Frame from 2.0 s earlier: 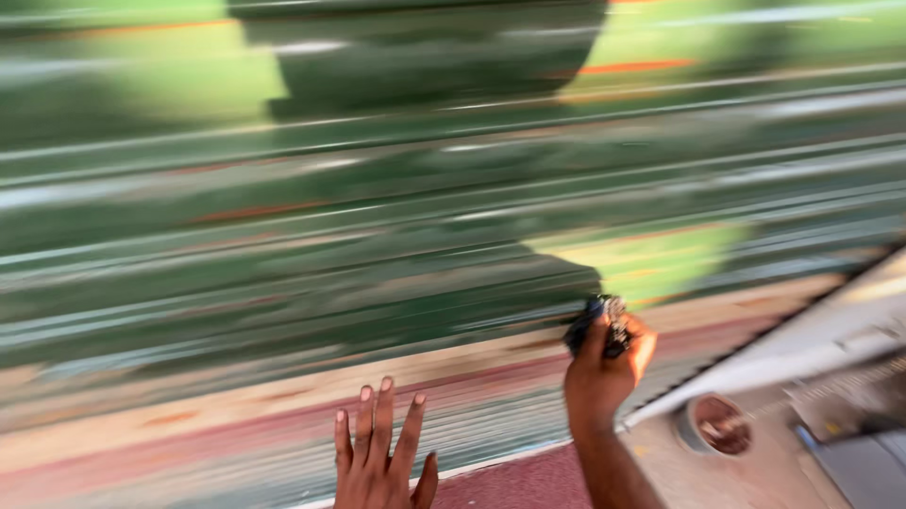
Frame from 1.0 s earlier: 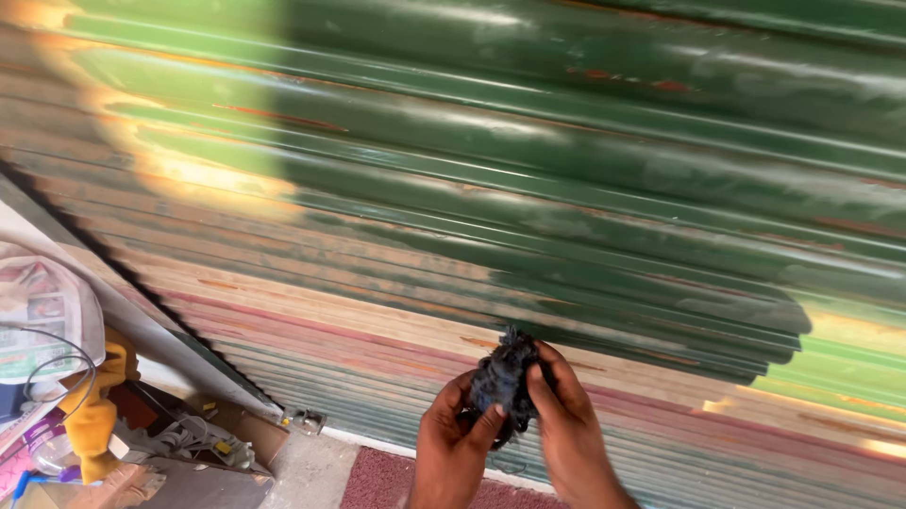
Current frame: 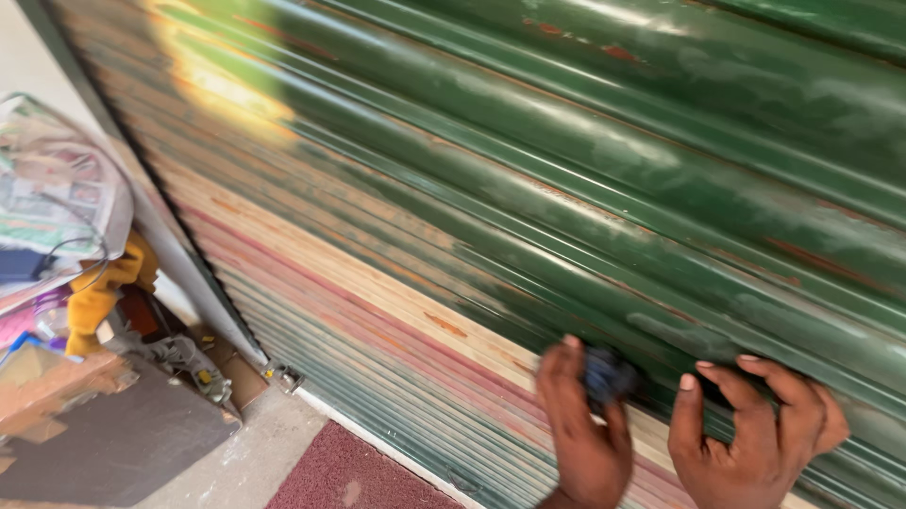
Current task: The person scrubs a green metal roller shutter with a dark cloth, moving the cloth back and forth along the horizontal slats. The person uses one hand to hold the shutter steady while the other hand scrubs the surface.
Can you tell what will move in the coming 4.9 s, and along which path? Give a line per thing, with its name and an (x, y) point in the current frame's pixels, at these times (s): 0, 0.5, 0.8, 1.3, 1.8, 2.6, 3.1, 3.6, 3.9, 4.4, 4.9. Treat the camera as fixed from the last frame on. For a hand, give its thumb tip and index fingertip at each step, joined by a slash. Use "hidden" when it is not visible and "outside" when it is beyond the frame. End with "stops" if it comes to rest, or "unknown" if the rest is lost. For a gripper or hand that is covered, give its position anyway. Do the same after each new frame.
dark grey cloth: (604, 376) (459, 304) (456, 297) (527, 329) (367, 235) (348, 210) (288, 201) (318, 198) (233, 161) (229, 151) (373, 242)
left hand: (605, 396)/(571, 339) (483, 316)/(432, 298) (461, 310)/(422, 282) (502, 349)/(485, 311) (377, 250)/(354, 236) (353, 228)/(329, 203) (288, 219)/(269, 191) (312, 217)/(308, 189) (243, 174)/(215, 154) (220, 169)/(190, 137) (368, 268)/(353, 236)
right hand: (700, 384)/(711, 375) (631, 364)/(636, 360) (556, 297)/(563, 287) (561, 286)/(576, 281) (563, 287)/(578, 281) (580, 283)/(586, 275) (597, 294)/(604, 283) (593, 293)/(601, 290) (601, 296)/(608, 296) (618, 305)/(629, 305) (617, 304)/(626, 310)

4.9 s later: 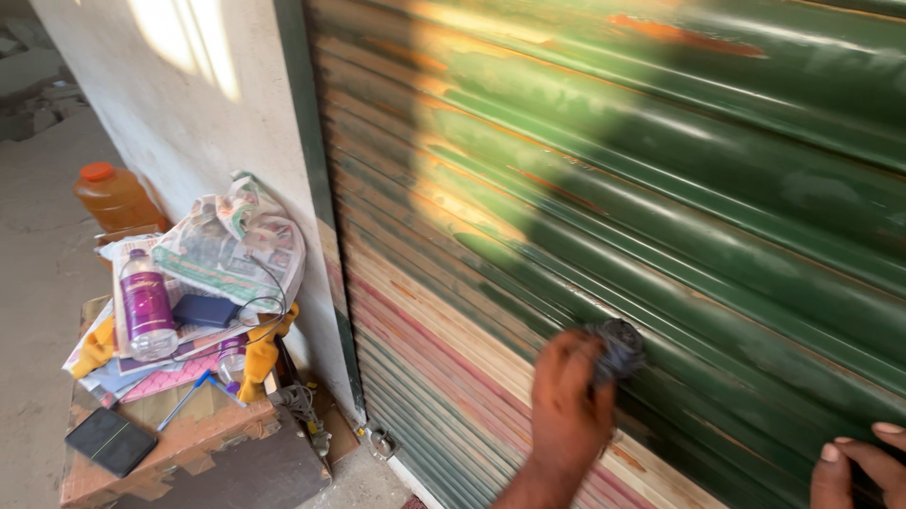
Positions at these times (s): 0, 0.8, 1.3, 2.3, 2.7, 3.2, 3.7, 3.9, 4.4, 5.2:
dark grey cloth: (614, 351) (574, 347) (529, 329) (528, 290) (476, 228) (413, 198) (617, 313) (710, 255) (620, 52) outside
left hand: (601, 374)/(599, 343) (567, 358)/(560, 334) (530, 347)/(525, 335) (519, 297)/(494, 272) (479, 244)/(466, 219) (410, 205)/(397, 184) (587, 307)/(603, 273) (583, 289)/(598, 212) (526, 111)/(504, 6) (592, 136)/(563, 30)
right hand: (832, 455)/(840, 463) (814, 444)/(823, 443) (812, 443)/(820, 445) (775, 430)/(784, 429) (790, 437)/(802, 447) (794, 438)/(801, 458) (581, 361)/(606, 311) (691, 300)/(711, 245) (608, 93)/(619, 31) (829, 105)/outside

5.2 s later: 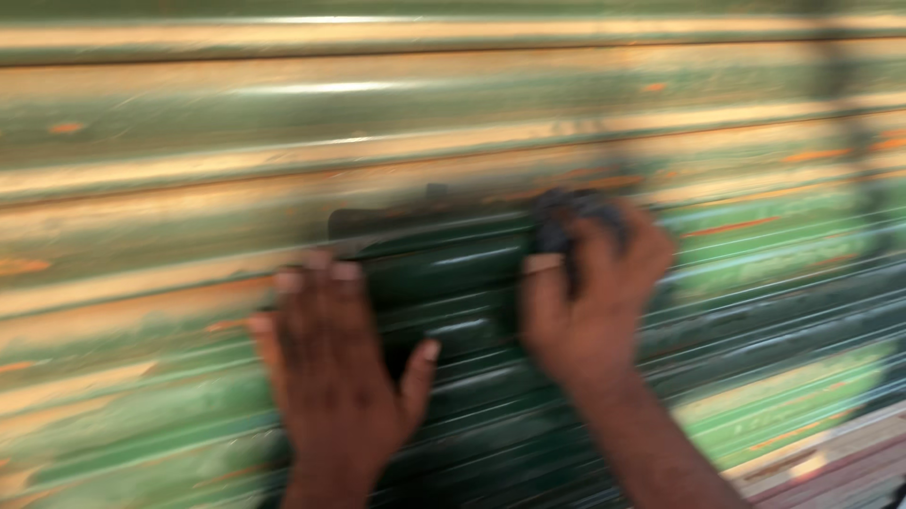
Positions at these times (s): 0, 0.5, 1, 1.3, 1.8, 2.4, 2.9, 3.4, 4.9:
dark grey cloth: (573, 223) (606, 221) (723, 192) (676, 217) (776, 185) (791, 178) outside (897, 191) outside
left hand: (427, 334)/(346, 264) (493, 299)/(443, 240) (500, 302)/(440, 244) (496, 308)/(430, 250) (489, 304)/(428, 247) (730, 275)/(719, 199) (819, 234)/(801, 175) (843, 230)/(802, 174) (819, 236)/(762, 183)
right hand: (549, 257)/(566, 222) (588, 227)/(598, 220) (705, 199)/(729, 178) (673, 232)/(684, 219) (763, 191)/(761, 184) (777, 184)/(792, 168) outside (885, 206)/(901, 184) outside

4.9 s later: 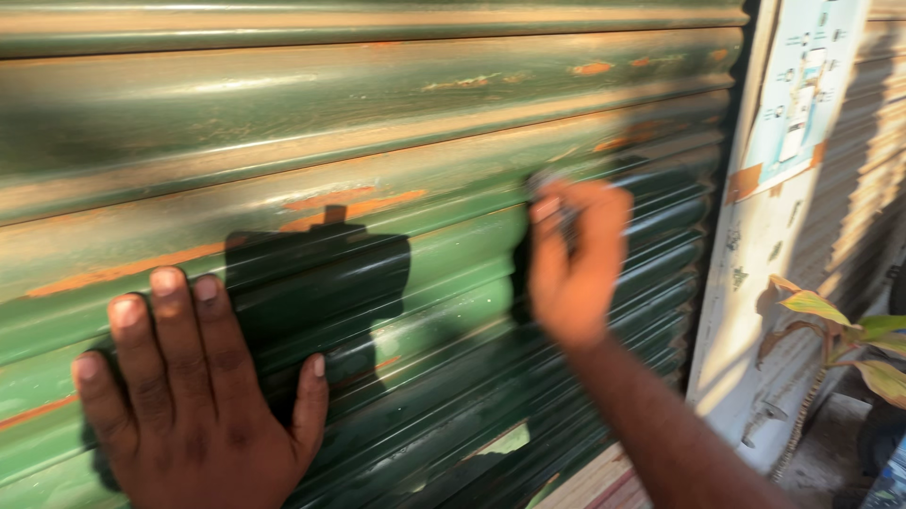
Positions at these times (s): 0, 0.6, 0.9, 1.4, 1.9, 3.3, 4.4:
dark grey cloth: (552, 195) (601, 183) (567, 202) (672, 167) (726, 149) (691, 121) (692, 133)
left hand: (303, 361)/(198, 293) (343, 356)/(242, 280) (344, 359)/(272, 287) (516, 287)/(441, 230) (525, 283)/(469, 227) (518, 290)/(464, 233) (537, 293)/(479, 238)
right hand: (547, 211)/(554, 199) (579, 191)/(616, 170) (578, 229)/(577, 194) (679, 171)/(683, 159) (715, 150)/(718, 138) (695, 118)/(706, 101) (693, 116)/(710, 100)

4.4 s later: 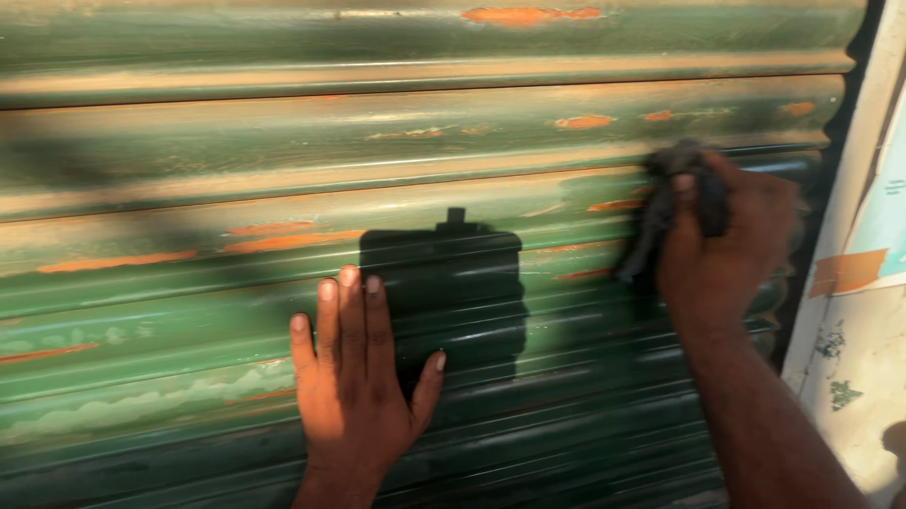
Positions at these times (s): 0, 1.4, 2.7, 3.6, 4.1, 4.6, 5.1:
dark grey cloth: (677, 198) (0, 223) (366, 241) (671, 385) (729, 269) (719, 396) (489, 489)
left hand: (436, 353)/(369, 284) (160, 431)/(80, 331) (116, 417)/(71, 336) (339, 400)/(267, 336) (349, 402)/(277, 343) (354, 406)/(287, 349) (357, 384)/(288, 334)
right hand: (680, 176)/(701, 158) (15, 245)/outside (387, 281)/(360, 224) (668, 390)/(692, 366) (729, 284)/(731, 253) (721, 415)/(734, 395) outside/(497, 504)

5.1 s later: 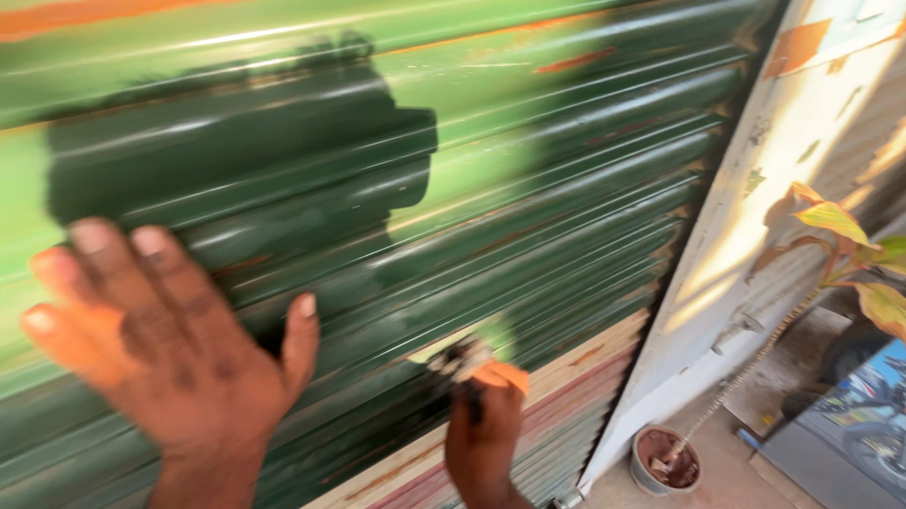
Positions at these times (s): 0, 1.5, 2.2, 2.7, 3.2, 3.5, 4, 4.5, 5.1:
dark grey cloth: (462, 366) outside hidden hidden hidden hidden hidden hidden hidden
left hand: (292, 295)/(144, 237) outside unknown
right hand: (460, 393)/(475, 379) outside outside outside unknown

